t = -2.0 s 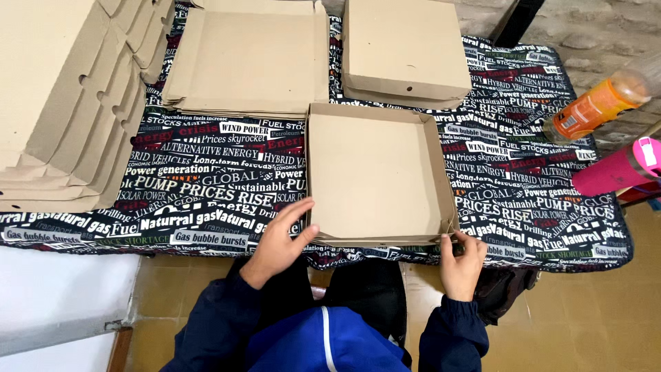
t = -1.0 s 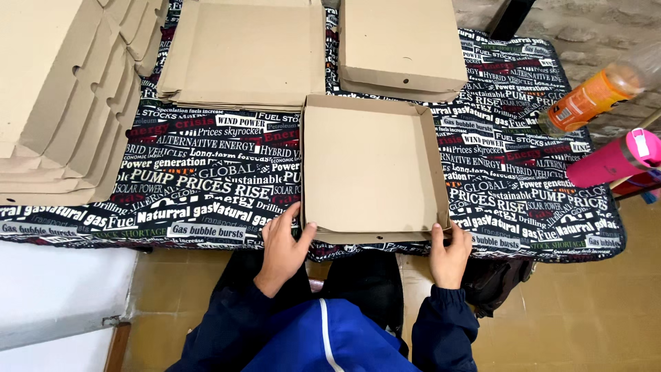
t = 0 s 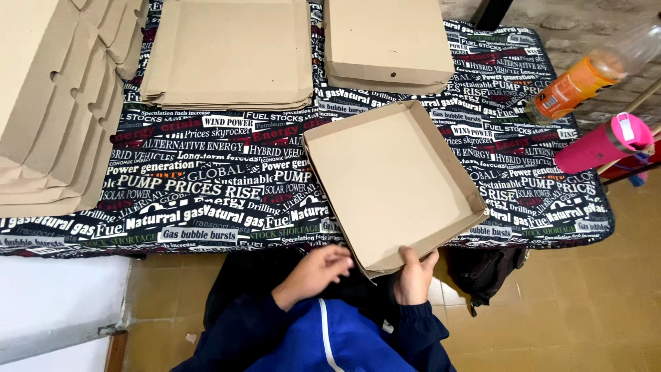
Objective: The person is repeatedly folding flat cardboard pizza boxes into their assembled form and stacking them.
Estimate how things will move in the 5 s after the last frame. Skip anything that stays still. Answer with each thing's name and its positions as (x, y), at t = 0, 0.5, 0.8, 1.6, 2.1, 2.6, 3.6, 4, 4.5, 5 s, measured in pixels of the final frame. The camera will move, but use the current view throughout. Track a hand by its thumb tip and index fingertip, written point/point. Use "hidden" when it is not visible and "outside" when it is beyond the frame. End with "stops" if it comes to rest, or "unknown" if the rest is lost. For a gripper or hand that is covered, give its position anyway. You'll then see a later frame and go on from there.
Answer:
brown cardboard pizza box: (393, 186) (375, 195) (379, 169) (359, 164) (311, 154) (307, 147) (299, 141) (304, 140) (324, 159) (326, 170)
left hand: (349, 262)/(350, 251) (281, 189)/(267, 169) (273, 197)/(272, 178) (251, 201)/(263, 187) (255, 190)/(245, 177) (251, 192)/(243, 185) (245, 190)/(241, 185) (241, 192)/(241, 190) (246, 190)/(250, 185) (228, 183)/(215, 170)
right hand: (404, 243)/(429, 239) (418, 253)/(432, 233) (430, 226)/(445, 207) (428, 197)/(437, 178) (464, 195)/(418, 168) (426, 166)/(408, 157) (369, 187)/(357, 185) (320, 229)/(316, 232) (315, 257)/(317, 247) (379, 224)/(377, 212)

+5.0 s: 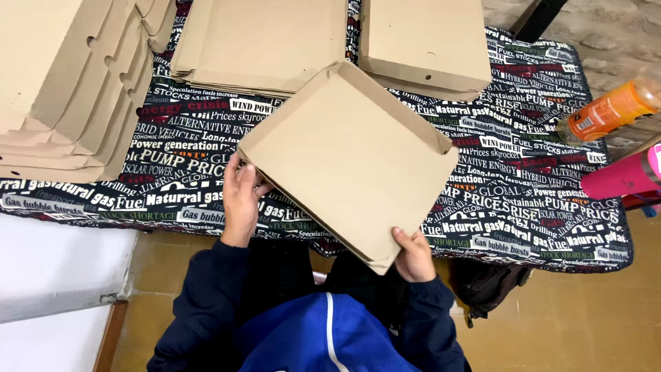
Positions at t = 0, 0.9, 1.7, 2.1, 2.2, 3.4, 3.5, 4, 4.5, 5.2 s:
brown cardboard pizza box: (349, 165) (371, 172) (363, 160) (355, 136) (356, 145) (328, 140) (331, 140) (337, 136) (344, 161) (361, 168)
left hand: (250, 168)/(238, 152) (277, 177)/(266, 169) (285, 188)/(283, 175) (275, 185)/(271, 177) (272, 186)/(268, 179) (269, 185)/(265, 180) (271, 184)/(265, 179) (282, 188)/(279, 181) (250, 167)/(244, 157) (251, 177)/(262, 169)
right hand: (396, 227)/(394, 214) (417, 230)/(422, 222) (498, 225)/(460, 186) (439, 205)/(437, 188) (449, 201)/(436, 184) (383, 208)/(391, 212) (361, 219)/(363, 211) (362, 222)/(360, 216) (408, 217)/(405, 213) (421, 228)/(429, 210)

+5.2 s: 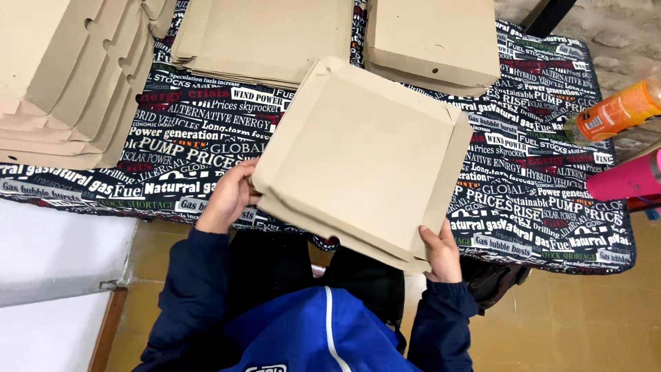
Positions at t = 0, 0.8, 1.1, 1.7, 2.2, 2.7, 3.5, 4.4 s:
brown cardboard pizza box: (364, 163) (349, 160) (359, 159) (370, 165) (273, 72) (271, 30) (269, 20) (269, 15)
brown cardboard pizza box: (434, 31) (434, 31) (434, 31) (434, 31) (434, 31) (434, 31) (434, 31) (444, 7)
left hand: (251, 169)/(263, 162) (255, 159)/(271, 169) (258, 160)/(275, 171) (242, 159)/(272, 153) (219, 117)/(227, 103) (237, 65)/(244, 71) (257, 66)/(260, 74) (299, 91)/(295, 108)
right hand: (423, 226)/(432, 208) (427, 213)/(423, 200) (433, 207)/(420, 189) (383, 256)/(387, 234) (415, 202)/(399, 197) (402, 203)/(392, 201) (398, 202)/(390, 200) (424, 80)/(440, 43)

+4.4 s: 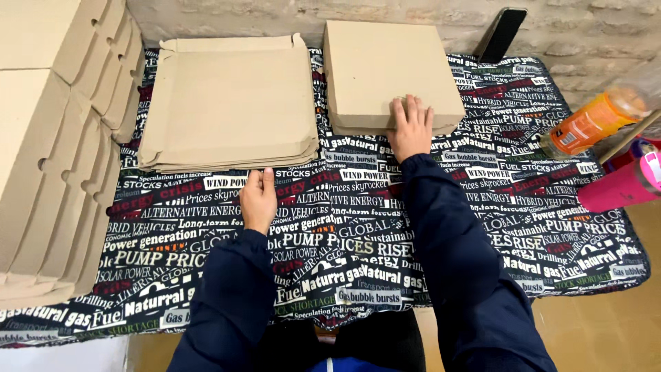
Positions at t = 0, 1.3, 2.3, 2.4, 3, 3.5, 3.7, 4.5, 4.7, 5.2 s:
brown cardboard pizza box: (390, 74) (430, 198) (309, 196) (334, 214) (354, 205) (363, 209) (358, 210) (335, 206) (318, 214) (377, 190)
left hand: (269, 171)/(268, 187) (296, 238)/(274, 207) (227, 246)/(201, 216) (254, 237)/(239, 206) (286, 203)/(273, 181) (270, 210)/(263, 204) (286, 250)/(268, 231) (220, 229)/(229, 201) (202, 204)/(188, 173) (325, 276)/(301, 234)
right hand: (390, 131)/(396, 99) (492, 231)/(521, 226) (414, 286)/(373, 307) (437, 288)/(397, 295) (440, 260)/(443, 250) (437, 238)/(443, 233) (428, 214)/(437, 209) (406, 220)/(401, 210) (387, 229)/(383, 215) (401, 234)/(390, 232)

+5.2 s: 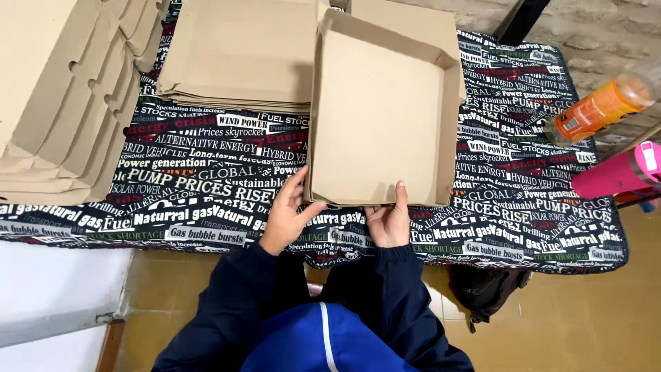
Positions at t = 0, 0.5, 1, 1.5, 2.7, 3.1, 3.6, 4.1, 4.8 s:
brown cardboard pizza box: (384, 114) (386, 127) (389, 118) (349, 125) (407, 118) (407, 113) (371, 121) (342, 144) (402, 123)
left hand: (324, 206)/(306, 166) (305, 205)/(303, 169) (295, 195)/(297, 172) (255, 176)/(257, 159) (334, 212)/(321, 174) (326, 207)/(319, 177) (287, 179)/(282, 167) (239, 125)/(246, 104) (347, 219)/(322, 184)
right hand: (400, 180)/(390, 180) (408, 190)/(393, 191) (405, 198)/(403, 193) (459, 206)/(428, 184) (423, 189)/(407, 178) (419, 193)/(405, 177) (487, 230)/(462, 173) (407, 196)/(403, 188) (412, 194)/(408, 188)

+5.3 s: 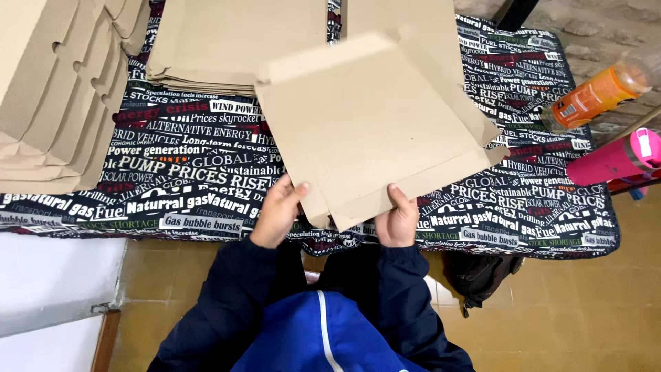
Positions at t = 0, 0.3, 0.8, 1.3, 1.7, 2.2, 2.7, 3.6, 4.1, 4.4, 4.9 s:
brown cardboard pizza box: (372, 129) (369, 151) (344, 146) (361, 159) (367, 160) (359, 180) (326, 153) (348, 161) (255, 40) (236, 48) (246, 42)
left hand: (306, 184)/(305, 165) (276, 158)/(281, 153) (274, 159)/(281, 148) (190, 144)/(242, 136) (259, 151)/(274, 158) (258, 154)/(273, 163) (222, 152)/(238, 151) (244, 174)/(256, 172) (197, 100)/(208, 96) (229, 97)/(232, 102) (257, 99)/(241, 96)
right hand: (391, 189)/(399, 175) (401, 211)/(403, 190) (398, 216)/(391, 199) (427, 214)/(421, 196) (463, 180)/(436, 168) (452, 184)/(426, 165) (462, 217)/(412, 178) (441, 205)/(419, 192) (441, 119)/(394, 102) (398, 145)/(377, 145) (391, 149)/(376, 148)

